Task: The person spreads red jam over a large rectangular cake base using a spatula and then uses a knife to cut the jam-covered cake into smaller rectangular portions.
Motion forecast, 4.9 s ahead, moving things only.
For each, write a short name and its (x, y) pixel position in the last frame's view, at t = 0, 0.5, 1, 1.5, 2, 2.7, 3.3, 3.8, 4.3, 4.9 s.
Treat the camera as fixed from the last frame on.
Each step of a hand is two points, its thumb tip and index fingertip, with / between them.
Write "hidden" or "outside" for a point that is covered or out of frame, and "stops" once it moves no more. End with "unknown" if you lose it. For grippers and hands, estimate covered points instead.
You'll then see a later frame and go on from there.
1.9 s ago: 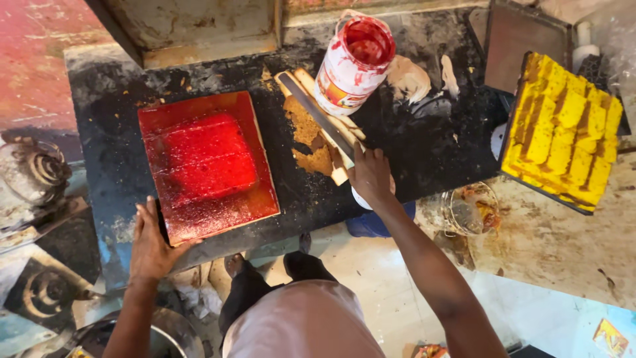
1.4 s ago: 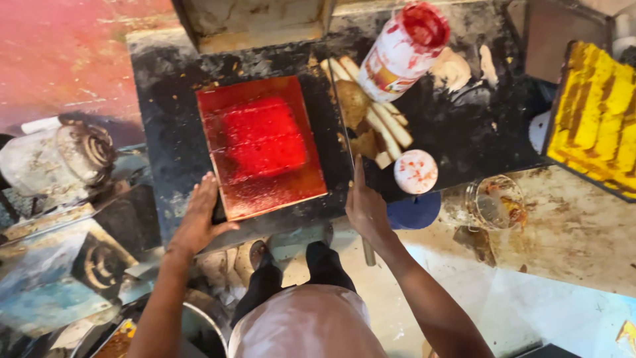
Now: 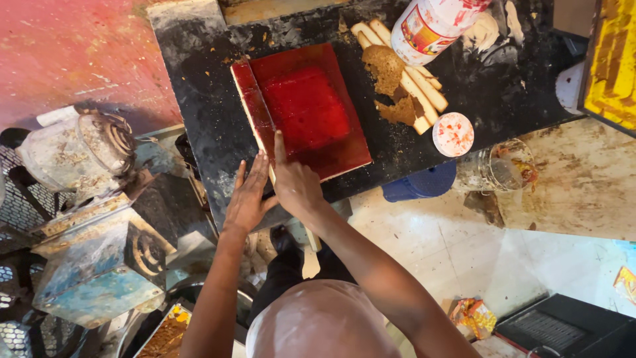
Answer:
long knife with wooden handle: (281, 151) (277, 152) (284, 166) (283, 171) (309, 229) (302, 218) (367, 285) (330, 181) (311, 146) (305, 141)
left hand: (281, 199)/(264, 155) (279, 198)/(265, 156) (278, 200)/(265, 154) (281, 198)/(264, 156) (285, 199)/(263, 158) (286, 198)/(263, 155) (300, 208)/(255, 166) (299, 210)/(253, 187) (244, 195)/(301, 188) (243, 195)/(300, 191)
right hand: (277, 176)/(283, 131) (270, 169)/(281, 128) (275, 176)/(283, 133) (289, 203)/(294, 161) (305, 238)/(308, 193) (306, 249)/(309, 208) (374, 315)/(377, 283) (331, 216)/(338, 170) (307, 163)/(311, 119) (306, 164)/(311, 122)

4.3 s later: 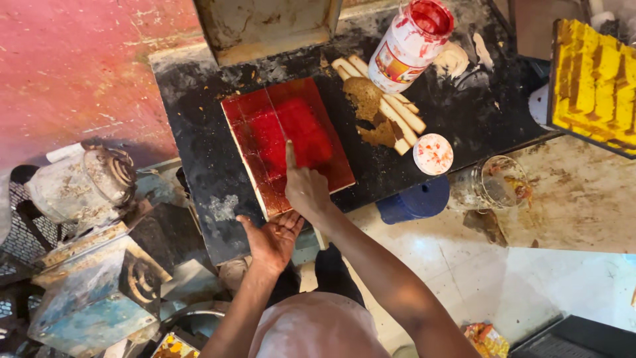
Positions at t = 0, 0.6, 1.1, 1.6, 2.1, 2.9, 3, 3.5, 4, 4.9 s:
long knife with wooden handle: (294, 165) (289, 161) (300, 182) (308, 202) (319, 230) (403, 269) (387, 230) (311, 150) (311, 153) (342, 203)
left hand: (235, 216)/(291, 206) (235, 216)/(290, 209) (235, 215)/(294, 201) (236, 214)/(288, 198) (243, 205)/(285, 185) (275, 203)/(311, 204) (274, 200)/(313, 193) (268, 200)/(314, 201) (267, 198)/(320, 191) (273, 199)/(318, 187)
right hand: (293, 182)/(293, 141) (292, 182)/(294, 143) (298, 190)/(298, 152) (312, 227)/(310, 185) (326, 254)/(322, 214) (408, 297)/(406, 268) (395, 266)/(396, 233) (309, 163)/(310, 124) (312, 167)/(311, 128) (349, 226)/(342, 185)

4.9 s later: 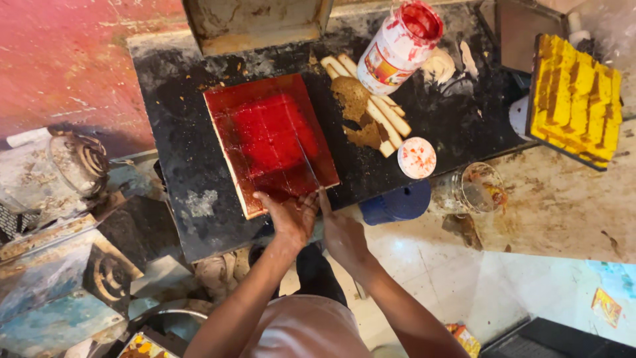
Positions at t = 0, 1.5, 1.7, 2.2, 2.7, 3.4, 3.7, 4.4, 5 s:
long knife with wooden handle: (326, 202) (259, 148) (255, 142) (255, 145) (260, 142) (291, 217) (299, 238) (315, 275) (310, 173)
left hand: (255, 194)/(303, 184) (217, 207)/(270, 200) (217, 207)/(270, 199) (219, 208)/(271, 200) (220, 204)/(270, 192) (217, 204)/(269, 193) (215, 204)/(267, 191) (236, 200)/(269, 184) (247, 199)/(285, 191)
right hand: (332, 225)/(328, 183) (261, 167)/(262, 124) (257, 159)/(258, 120) (261, 164)/(260, 125) (263, 166)/(264, 129) (286, 228)/(284, 187) (300, 252)/(295, 211) (326, 308)/(322, 271) (316, 202)/(317, 162)

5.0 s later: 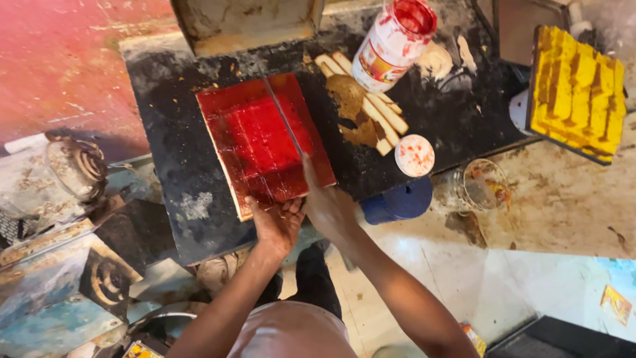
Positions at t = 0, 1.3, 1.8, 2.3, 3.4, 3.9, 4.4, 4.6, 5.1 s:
long knife with wooden handle: (309, 171) (280, 134) (301, 181) (310, 206) (392, 246) (303, 123) (303, 122) (300, 120) (315, 144)
left hand: (247, 198)/(285, 190) (246, 188)/(291, 183) (243, 189)/(287, 179) (237, 188)/(275, 172) (278, 190)/(312, 196) (269, 187)/(310, 186) (271, 186)/(309, 187) (271, 185)/(313, 181) (273, 184)/(313, 176)
right hand: (316, 200)/(316, 159) (284, 156)/(284, 117) (290, 197)/(297, 154) (317, 231)/(315, 191) (393, 271)/(395, 238) (302, 143)/(305, 101) (302, 139)/(304, 101) (302, 139)/(305, 101) (316, 160)/(316, 122)

